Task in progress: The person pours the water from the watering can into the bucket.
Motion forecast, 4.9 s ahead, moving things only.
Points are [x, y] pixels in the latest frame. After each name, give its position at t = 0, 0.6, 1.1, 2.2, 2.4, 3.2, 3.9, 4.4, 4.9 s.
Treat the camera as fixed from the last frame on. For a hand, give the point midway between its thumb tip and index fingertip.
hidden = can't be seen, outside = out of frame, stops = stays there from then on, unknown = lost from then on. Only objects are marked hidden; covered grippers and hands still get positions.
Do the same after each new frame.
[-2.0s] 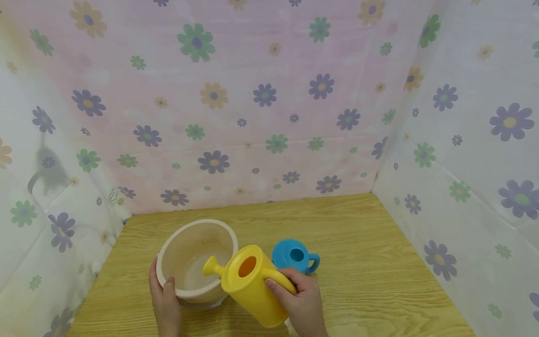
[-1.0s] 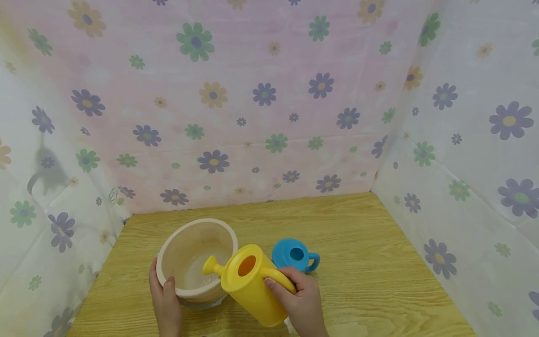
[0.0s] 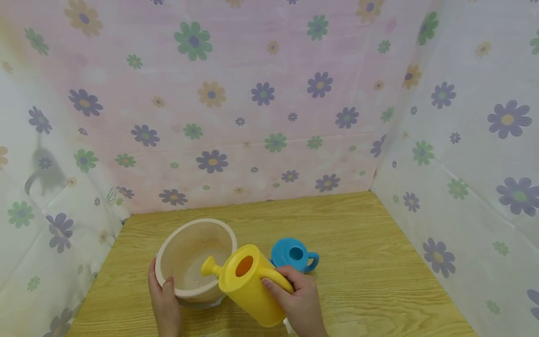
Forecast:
yellow watering can: [253, 286] [251, 288] [251, 288] [251, 287] [251, 287] [249, 288] [247, 286] [244, 284] [237, 277]
right hand: [271, 280] [269, 280] [270, 279] [269, 279] [269, 278] [266, 280] [265, 275] [260, 271] [253, 265]

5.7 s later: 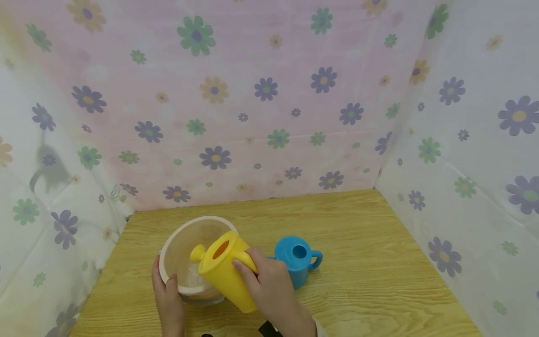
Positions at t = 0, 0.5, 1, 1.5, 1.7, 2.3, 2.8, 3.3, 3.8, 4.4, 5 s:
yellow watering can: [231, 272] [228, 270] [227, 268] [227, 266] [226, 266] [225, 265] [225, 264] [225, 265] [225, 264] [222, 261] [221, 262]
right hand: [242, 266] [240, 262] [238, 259] [239, 259] [238, 258] [237, 257] [237, 257] [236, 256] [237, 255] [233, 252] [232, 252]

